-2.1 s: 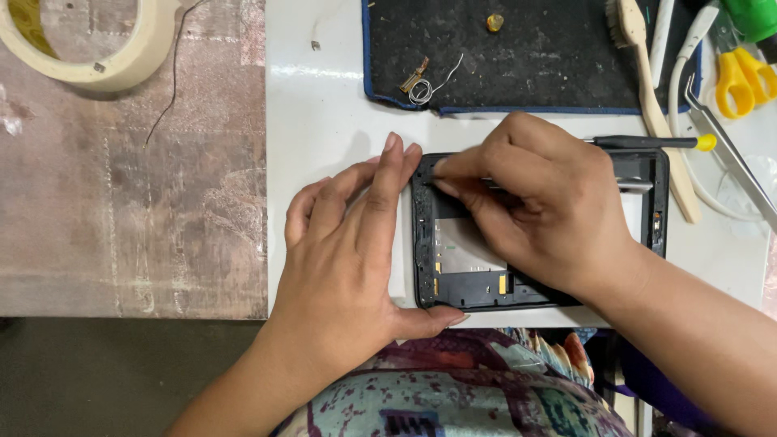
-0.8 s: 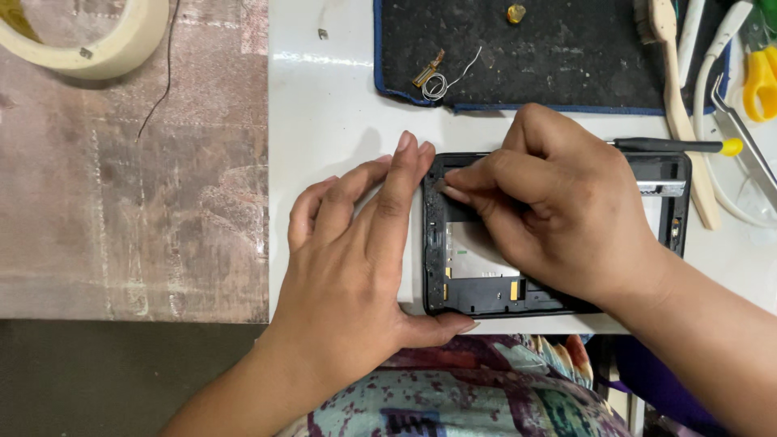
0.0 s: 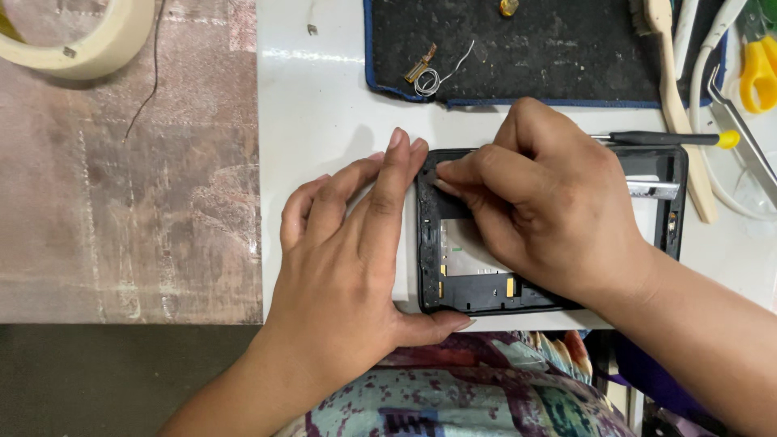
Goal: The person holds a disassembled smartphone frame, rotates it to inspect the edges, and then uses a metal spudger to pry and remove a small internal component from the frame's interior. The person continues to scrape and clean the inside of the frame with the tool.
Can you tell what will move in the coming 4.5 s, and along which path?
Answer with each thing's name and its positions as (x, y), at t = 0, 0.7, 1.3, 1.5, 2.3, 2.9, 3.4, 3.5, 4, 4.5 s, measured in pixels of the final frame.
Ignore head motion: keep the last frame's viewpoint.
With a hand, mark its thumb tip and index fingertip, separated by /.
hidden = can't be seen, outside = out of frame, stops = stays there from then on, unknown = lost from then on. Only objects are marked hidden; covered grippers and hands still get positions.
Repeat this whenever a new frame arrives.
black smartphone frame: (550, 231) (548, 232) (549, 232) (552, 234) (555, 236) (555, 237) (553, 233) (555, 236) (561, 237) (567, 239)
metal blade tool: (645, 188) (641, 178) (646, 174) (646, 185) (652, 180) (650, 172) (647, 165) (647, 168) (658, 165) (664, 177)
right hand: (470, 194)/(462, 179) (460, 198)/(454, 186) (462, 202)/(453, 188) (459, 200)/(452, 185) (459, 203)/(451, 191) (460, 209)/(450, 192) (463, 213)/(456, 196) (461, 210)/(451, 196) (467, 220)/(469, 204) (468, 213)/(464, 198)

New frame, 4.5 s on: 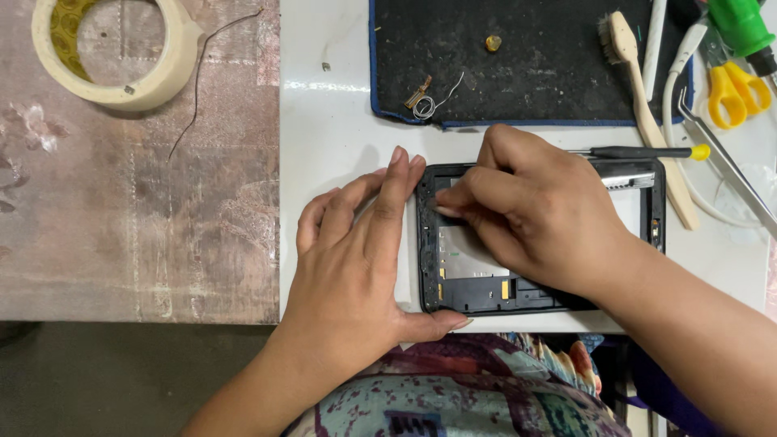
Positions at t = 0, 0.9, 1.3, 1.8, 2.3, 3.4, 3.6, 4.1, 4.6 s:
black smartphone frame: (541, 237) (547, 239) (549, 242) (544, 241) (545, 239) (548, 243) (549, 241) (551, 246) (552, 250)
metal blade tool: (622, 181) (627, 179) (660, 218) (641, 224) (642, 218) (643, 215) (642, 217) (645, 229) (645, 230)
right hand: (458, 220)/(453, 206) (457, 222)/(457, 209) (486, 218)/(480, 206) (471, 218)/(463, 201) (471, 220)/(464, 207) (470, 228)/(466, 216) stops

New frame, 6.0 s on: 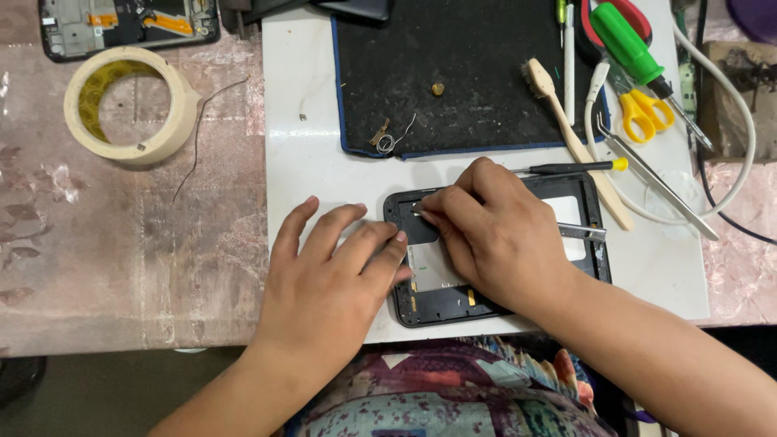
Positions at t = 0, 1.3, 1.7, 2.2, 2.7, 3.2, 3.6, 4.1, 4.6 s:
black smartphone frame: (498, 249) (494, 250) (487, 249) (487, 249) (487, 249) (486, 234) (489, 234) stops
metal blade tool: (577, 231) (574, 232) (572, 226) (575, 208) (558, 220) (557, 211) (557, 213) (563, 206) (561, 205)
left hand: (408, 284)/(395, 246) (401, 241)/(386, 227) (300, 233)/(278, 220) (258, 260)/(264, 263) (433, 354)/(366, 171) (436, 334)/(360, 161) (436, 335)/(365, 161) (435, 329)/(378, 171) (433, 328)/(380, 172)
right hand: (430, 218)/(434, 209) (428, 215)/(430, 206) (429, 218)/(419, 204) (436, 213)/(433, 206) (420, 205)/(416, 196) (424, 203)/(416, 194) (425, 206)/(416, 193) (435, 215)/(423, 201) (436, 222)/(420, 209)

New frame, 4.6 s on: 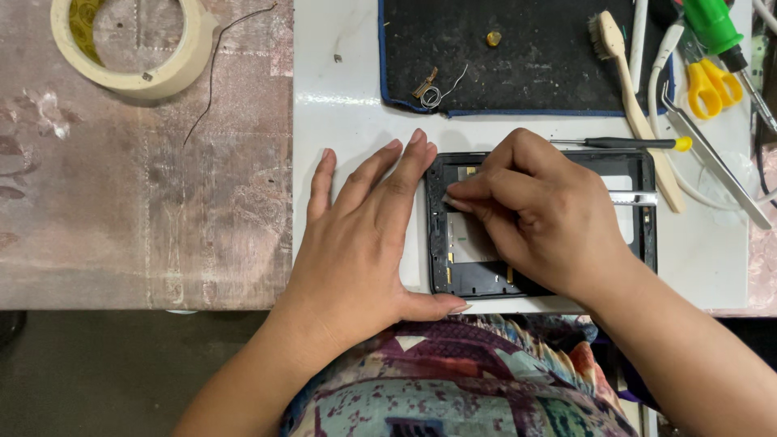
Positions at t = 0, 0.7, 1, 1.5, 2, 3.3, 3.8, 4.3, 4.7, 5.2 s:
black smartphone frame: (541, 225) (541, 224) (545, 223) (545, 225) (541, 226) (536, 215) stops
metal blade tool: (626, 198) (626, 211) (627, 208) (625, 207) (636, 241) (637, 276) (633, 275) (630, 273) (631, 276) (639, 278)
right hand: (473, 206)/(459, 190) (471, 193)/(461, 181) (473, 196)/(465, 182) (467, 194)/(463, 182) (486, 224)/(459, 191) (496, 260)/(449, 206) (491, 255)/(450, 202) (488, 246)/(446, 196) stops

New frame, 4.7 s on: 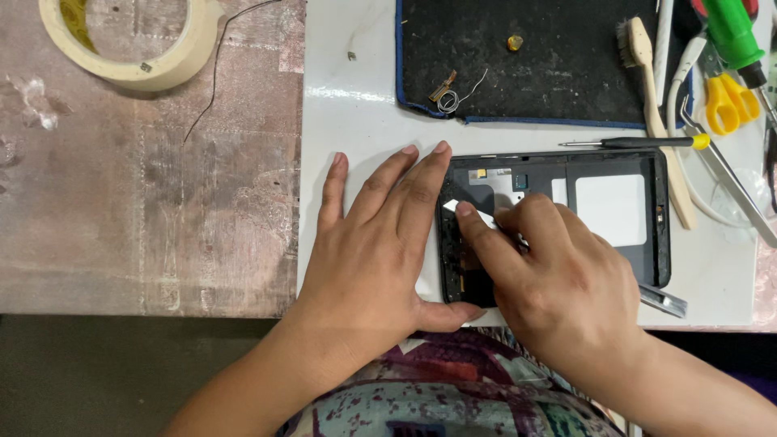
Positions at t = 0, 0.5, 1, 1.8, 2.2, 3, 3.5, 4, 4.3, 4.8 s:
metal blade tool: (657, 299) (664, 301) (672, 317) (658, 300) (655, 304) (660, 302) (674, 305) (656, 295) (652, 285) (656, 207)
right hand: (500, 263)/(463, 209) (501, 258)/(462, 204) (505, 262)/(462, 208) (500, 254)/(459, 204) (492, 251)/(454, 198) (502, 251)/(456, 199) (509, 251)/(462, 203) (501, 247)/(460, 198) (499, 235)/(460, 192) (487, 192)/(477, 172)

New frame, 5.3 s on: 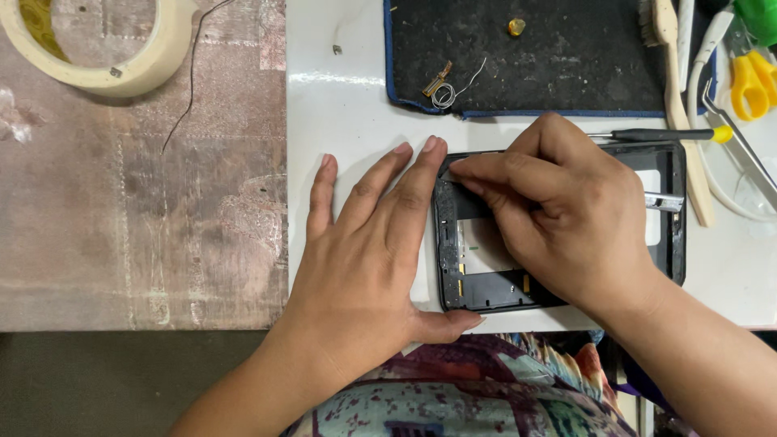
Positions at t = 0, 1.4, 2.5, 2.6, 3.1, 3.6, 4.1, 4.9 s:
metal blade tool: (658, 202) (659, 199) (661, 193) (662, 193) (661, 181) (656, 176) (677, 188) (608, 169)
left hand: (478, 340)/(427, 149) (476, 340)/(427, 149) (478, 340)/(430, 147) (478, 339)/(429, 148) (477, 338)/(428, 147) (478, 335)/(430, 146) (478, 328)/(420, 145) (420, 222)/(401, 221)
right hand: (476, 183)/(465, 165) (485, 200)/(462, 177) (491, 203)/(463, 182) (490, 204)/(462, 185) (485, 209)/(456, 186) (458, 206)/(455, 184) (476, 182)/(479, 159) (533, 192)/(513, 172)

